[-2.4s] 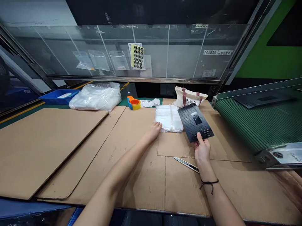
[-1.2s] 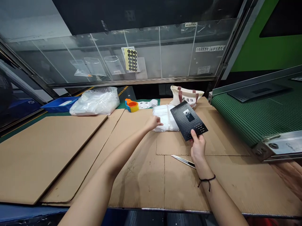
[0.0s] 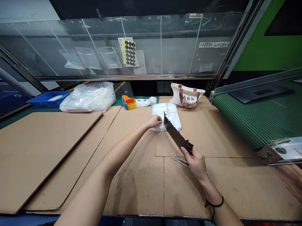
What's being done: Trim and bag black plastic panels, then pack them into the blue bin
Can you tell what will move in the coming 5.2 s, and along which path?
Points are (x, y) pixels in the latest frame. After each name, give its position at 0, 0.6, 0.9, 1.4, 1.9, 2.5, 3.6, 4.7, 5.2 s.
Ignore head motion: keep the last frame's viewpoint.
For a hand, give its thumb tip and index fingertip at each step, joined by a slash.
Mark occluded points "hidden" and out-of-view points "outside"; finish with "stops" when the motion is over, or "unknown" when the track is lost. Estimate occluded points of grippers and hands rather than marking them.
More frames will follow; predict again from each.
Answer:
black plastic panel: (177, 135) (178, 133) (184, 132) (179, 151) (176, 157) (178, 152) (161, 140) (132, 149) (118, 160)
clear plastic bag: (164, 118) (160, 116) (159, 112) (163, 118) (163, 119) (165, 121) (159, 139) (134, 151) (119, 163)
left hand: (165, 121)/(164, 120) (157, 102)/(155, 103) (160, 112)/(157, 115) (163, 122)/(162, 125) (164, 127)/(163, 129) (165, 134)/(169, 131) (175, 154)/(183, 149) (128, 166)/(126, 167) unknown
right hand: (182, 148)/(184, 154) (181, 146)/(182, 151) (193, 147)/(189, 144) (190, 161)/(189, 158) (188, 168)/(188, 163) (182, 168)/(182, 165) (170, 164)/(172, 163) (141, 192)/(126, 186) (201, 123)/(201, 119)

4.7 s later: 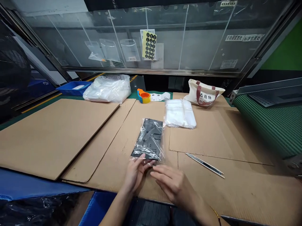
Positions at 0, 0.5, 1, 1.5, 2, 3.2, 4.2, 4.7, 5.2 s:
black plastic panel: (149, 139) (136, 147) stops
black plastic panel: (278, 97) (278, 97) (285, 94) (266, 89) (167, 178) (159, 179) stops
clear plastic bag: (150, 141) (136, 150) stops
silver utility knife: (206, 165) (206, 165) (206, 165) (206, 165) (206, 165) (176, 148) (175, 147) (172, 150) (172, 163)
right hand: (161, 178)/(149, 171) (222, 122)/(223, 118) (275, 93)/(278, 93) (259, 103)/(267, 97) (202, 175)/(197, 163) (183, 153)/(178, 144) (182, 153)/(177, 143) (181, 155)/(175, 146) (182, 164)/(172, 157)

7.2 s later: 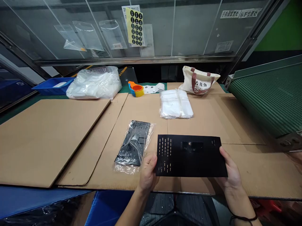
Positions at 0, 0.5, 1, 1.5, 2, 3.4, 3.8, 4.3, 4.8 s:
black plastic panel: (191, 156) (192, 154) (195, 151) (194, 151) (190, 151) (189, 154) (184, 148) (185, 148) (188, 148)
left hand: (158, 154)/(165, 156) (158, 148)/(164, 146) (159, 144)/(167, 142) (158, 142)/(165, 139) (157, 143)/(161, 143) (160, 154)/(156, 135) (160, 158)/(145, 140) (162, 157)/(148, 140) (175, 164)/(150, 138)
right hand: (220, 148)/(210, 146) (222, 146)/(210, 147) (228, 145)/(218, 144) (230, 146)/(215, 145) (228, 148)/(216, 146) (210, 159)/(222, 147) (202, 154)/(220, 137) (203, 154)/(221, 137) (203, 154)/(218, 136)

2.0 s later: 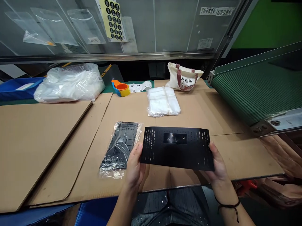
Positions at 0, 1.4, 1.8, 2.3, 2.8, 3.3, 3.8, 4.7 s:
black plastic panel: (176, 148) (175, 151) (170, 146) (171, 145) (175, 145) (175, 143) (198, 105) (203, 106)
left hand: (143, 143)/(148, 143) (146, 155)/(141, 136) (147, 158)/(130, 142) (149, 158)/(133, 141) (162, 163)/(135, 140) (147, 146)/(141, 129) (160, 114)/(163, 109) (158, 113)/(156, 111)
right hand: (210, 141)/(200, 140) (195, 153)/(204, 140) (188, 149)/(203, 131) (189, 149)/(204, 131) (189, 149)/(201, 130) (192, 151)/(188, 148) (203, 118)/(201, 119) (210, 119)/(206, 119)

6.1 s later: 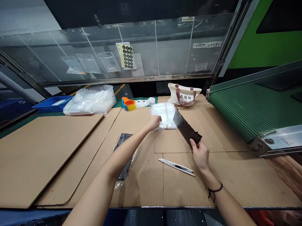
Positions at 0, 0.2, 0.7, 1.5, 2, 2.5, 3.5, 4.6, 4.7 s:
black plastic panel: (187, 129) (188, 128) (177, 132) (188, 125) (177, 145) (174, 152) (183, 150) (185, 139) (180, 139)
clear plastic bag: (163, 116) (163, 116) (162, 117) (160, 113) (161, 116) (159, 120) (178, 138) (186, 141) (182, 141)
left hand: (163, 122)/(161, 120) (163, 120)/(161, 119) (162, 116)/(160, 116) (160, 113)/(157, 115) (161, 122)/(153, 125) (165, 131)/(162, 134) (180, 153)/(177, 152) (171, 174)/(169, 180) (173, 178)/(171, 184)
right hand: (191, 139)/(191, 136) (192, 139)/(192, 136) (184, 144)/(184, 146) (196, 136)/(194, 137) (188, 156)/(188, 154) (180, 162)/(184, 162) (182, 170)/(184, 165) (183, 161)/(186, 160) (178, 162)/(182, 160)

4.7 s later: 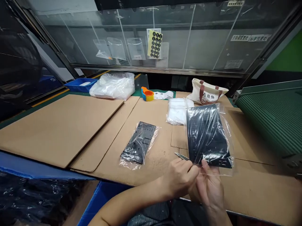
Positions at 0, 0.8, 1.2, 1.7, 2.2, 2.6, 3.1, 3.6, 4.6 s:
black plastic panel: (208, 136) (169, 137) (168, 138) (189, 143) (179, 141) (186, 149) (147, 138) (141, 141) (140, 138)
clear plastic bag: (209, 139) (175, 139) (170, 139) (190, 140) (179, 142) (187, 149) (147, 138) (143, 144) (142, 140)
left hand: (195, 172)/(192, 178) (167, 146)/(169, 139) (168, 149)/(171, 141) (178, 162)/(175, 138) (169, 149)/(172, 143) (173, 155)/(173, 160) (135, 139)/(134, 147) (131, 139)/(132, 142) (149, 142)/(142, 131)
right hand: (203, 158)/(207, 158) (200, 164)/(208, 163) (196, 166)/(197, 162) (198, 168)/(194, 158) (203, 166)/(193, 158) (195, 168)/(194, 163) (190, 166)/(186, 163) (187, 168)/(183, 166) (186, 167)/(181, 165)

